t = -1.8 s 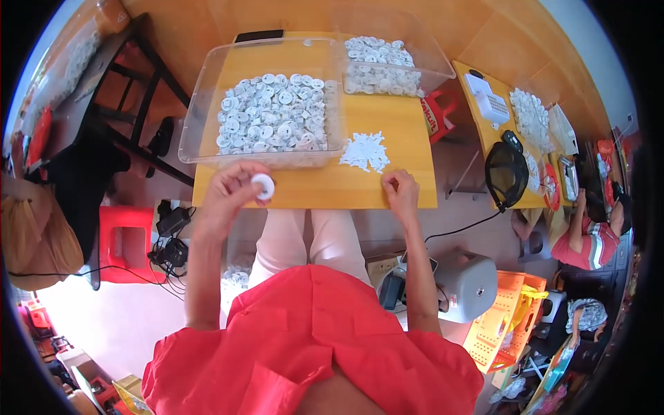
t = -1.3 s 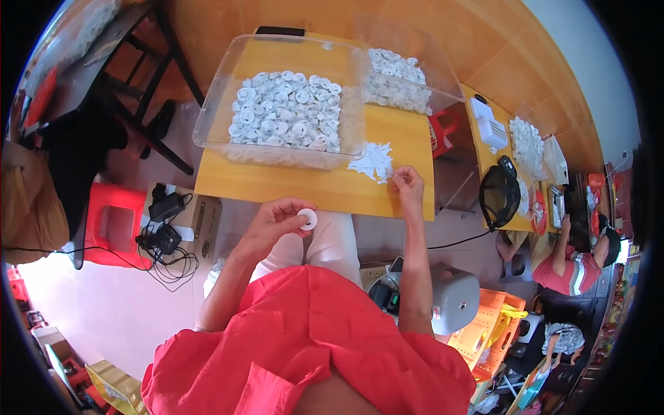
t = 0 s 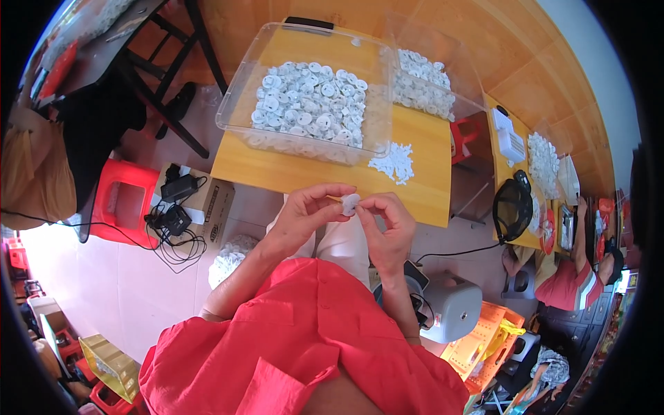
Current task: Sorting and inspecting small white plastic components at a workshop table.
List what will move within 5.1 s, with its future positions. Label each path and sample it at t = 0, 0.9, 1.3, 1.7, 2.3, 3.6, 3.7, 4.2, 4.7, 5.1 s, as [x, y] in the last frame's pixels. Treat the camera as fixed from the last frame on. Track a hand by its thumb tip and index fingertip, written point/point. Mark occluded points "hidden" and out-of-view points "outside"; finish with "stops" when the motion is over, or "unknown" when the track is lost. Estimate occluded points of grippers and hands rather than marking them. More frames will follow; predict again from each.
left hand: [341, 206]/[350, 189] [347, 214]/[355, 195] [348, 217]/[356, 198] [347, 219]/[355, 201] [349, 219]/[355, 202] [325, 198]/[348, 181] [307, 186]/[379, 166] [93, 274]/[346, 307] [92, 295]/[215, 351] [287, 131]/[312, 122]
right hand: [361, 208]/[366, 204] [365, 213]/[368, 206] [368, 212]/[371, 211] [364, 213]/[367, 212] [363, 211]/[364, 210] [450, 139]/[454, 133] [448, 162]/[451, 157] [435, 190]/[437, 185] [431, 185]/[432, 180] [430, 185]/[432, 180]

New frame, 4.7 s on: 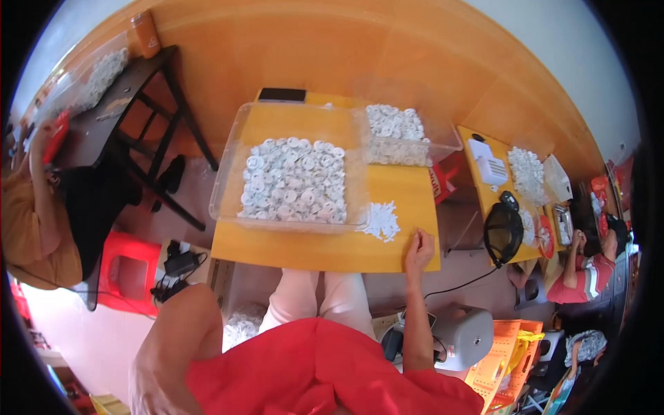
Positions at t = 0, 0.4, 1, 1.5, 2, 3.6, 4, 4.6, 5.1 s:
white round plastic disc: hidden hidden hidden [307, 176] [307, 194] [341, 266] [341, 273] [338, 273] [332, 274]
left hand: [155, 378]/[249, 404] [276, 232]/[296, 217] [309, 197]/[311, 190] [301, 184]/[306, 178] [306, 193]/[311, 185] [339, 278]/[343, 252] [337, 275]/[345, 261] [341, 261]/[345, 262] [329, 256]/[339, 267]
right hand: [419, 235]/[419, 230] [418, 235]/[419, 230] [418, 238]/[418, 233] [409, 240]/[409, 235] [393, 256]/[399, 245] [372, 263]/[371, 258] [370, 266]/[370, 262] [348, 274]/[351, 271] [345, 279]/[347, 275]

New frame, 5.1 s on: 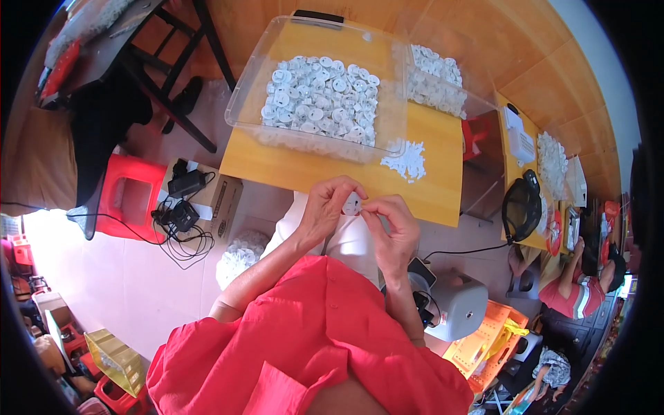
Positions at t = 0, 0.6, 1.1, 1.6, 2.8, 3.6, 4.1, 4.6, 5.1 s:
left hand: [352, 182]/[360, 197] [357, 188]/[362, 202] [358, 186]/[363, 201] [359, 186]/[362, 202] [356, 187]/[364, 187] outside outside outside [279, 109]/[298, 115]
right hand: [366, 212]/[369, 207] [362, 212]/[363, 209] [367, 214]/[371, 209] [366, 214]/[369, 213] [354, 225]/[364, 202] [473, 81]/[485, 71] [431, 184]/[434, 179] [428, 187]/[429, 182] [418, 193]/[421, 183]

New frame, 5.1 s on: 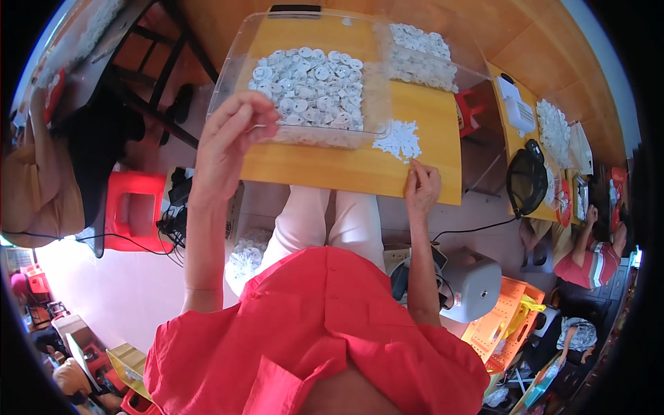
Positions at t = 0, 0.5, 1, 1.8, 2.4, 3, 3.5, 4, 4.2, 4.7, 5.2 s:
white round plastic disc: hidden hidden hidden [320, 80] [346, 173] [354, 178] [359, 181] [360, 185] [361, 185] [366, 184] [368, 186]
left hand: [247, 105]/[269, 107] [268, 91]/[273, 92] [308, 119]/[317, 106] [316, 75]/[326, 74] [332, 169]/[352, 158] [342, 173]/[362, 165] [346, 176]/[364, 165] [350, 184]/[366, 171] [354, 186]/[368, 172] [357, 181]/[372, 171] [355, 181]/[374, 173]
right hand: [416, 172]/[417, 161] [391, 193]/[403, 175] [385, 197]/[393, 185] [393, 187]/[394, 185] [368, 178]/[373, 175] [365, 182]/[370, 178] [369, 186]/[374, 181] [374, 189]/[378, 184] [376, 191]/[375, 184] [380, 190]/[381, 185] [380, 191]/[384, 187]

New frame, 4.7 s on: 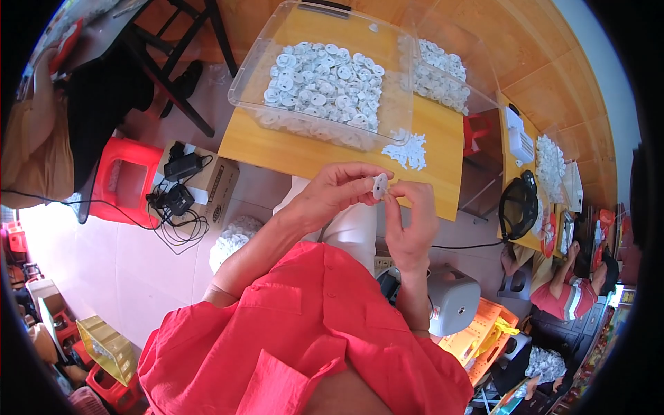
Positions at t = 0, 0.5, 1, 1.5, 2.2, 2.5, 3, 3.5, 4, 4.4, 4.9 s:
white round plastic disc: [381, 187] [382, 189] [384, 192] [382, 192] [383, 189] [380, 185] [405, 158] hidden hidden hidden hidden
left hand: [373, 183]/[387, 176] [372, 182]/[388, 178] [373, 183]/[390, 181] [373, 185]/[389, 181] [371, 181]/[391, 181] [371, 177]/[388, 176] [359, 190]/[370, 184] [341, 196]/[354, 173] [323, 108]/[333, 97] [316, 126]/[322, 122] [305, 118]/[309, 117]
right hand: [393, 195]/[397, 190] [392, 196]/[398, 192] [394, 197]/[399, 194] [391, 197]/[395, 193] [387, 203]/[392, 188] [384, 202]/[394, 182] [404, 164]/[409, 146] [439, 146]/[444, 139] [423, 182]/[425, 176] [422, 183]/[423, 179] [420, 181]/[422, 172]

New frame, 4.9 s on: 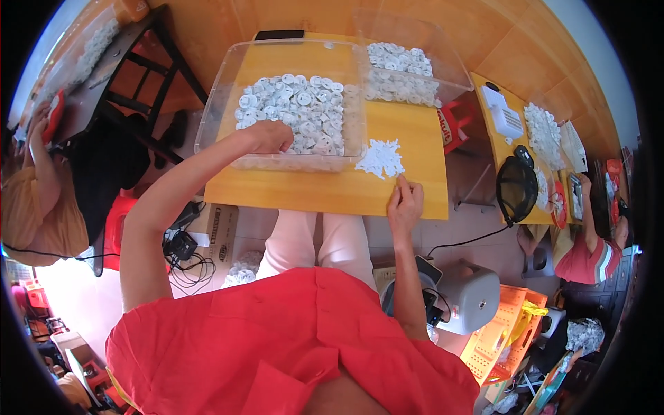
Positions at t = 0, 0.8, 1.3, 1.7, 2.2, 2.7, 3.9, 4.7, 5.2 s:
white round plastic disc: hidden [289, 125] [304, 177] [328, 207] [332, 214] [336, 218] [336, 223] [342, 226] [342, 226]
small white plastic pin: hidden [395, 190] [397, 192] [394, 196] [384, 205] [372, 216] hidden hidden hidden
left hand: [276, 152]/[280, 150] [286, 121]/[280, 118] [294, 174]/[308, 163] [313, 204]/[328, 196] [320, 211]/[333, 204] [326, 216]/[335, 207] [332, 224]/[339, 213] [337, 224]/[344, 215] [340, 227]/[345, 217]
right hand: [402, 187]/[402, 178] [402, 193]/[405, 185] [400, 201]/[402, 192] [391, 217]/[396, 200] [391, 220]/[390, 217] [376, 216]/[377, 212] [346, 227]/[347, 223] [352, 230]/[354, 226] [351, 231]/[353, 230]

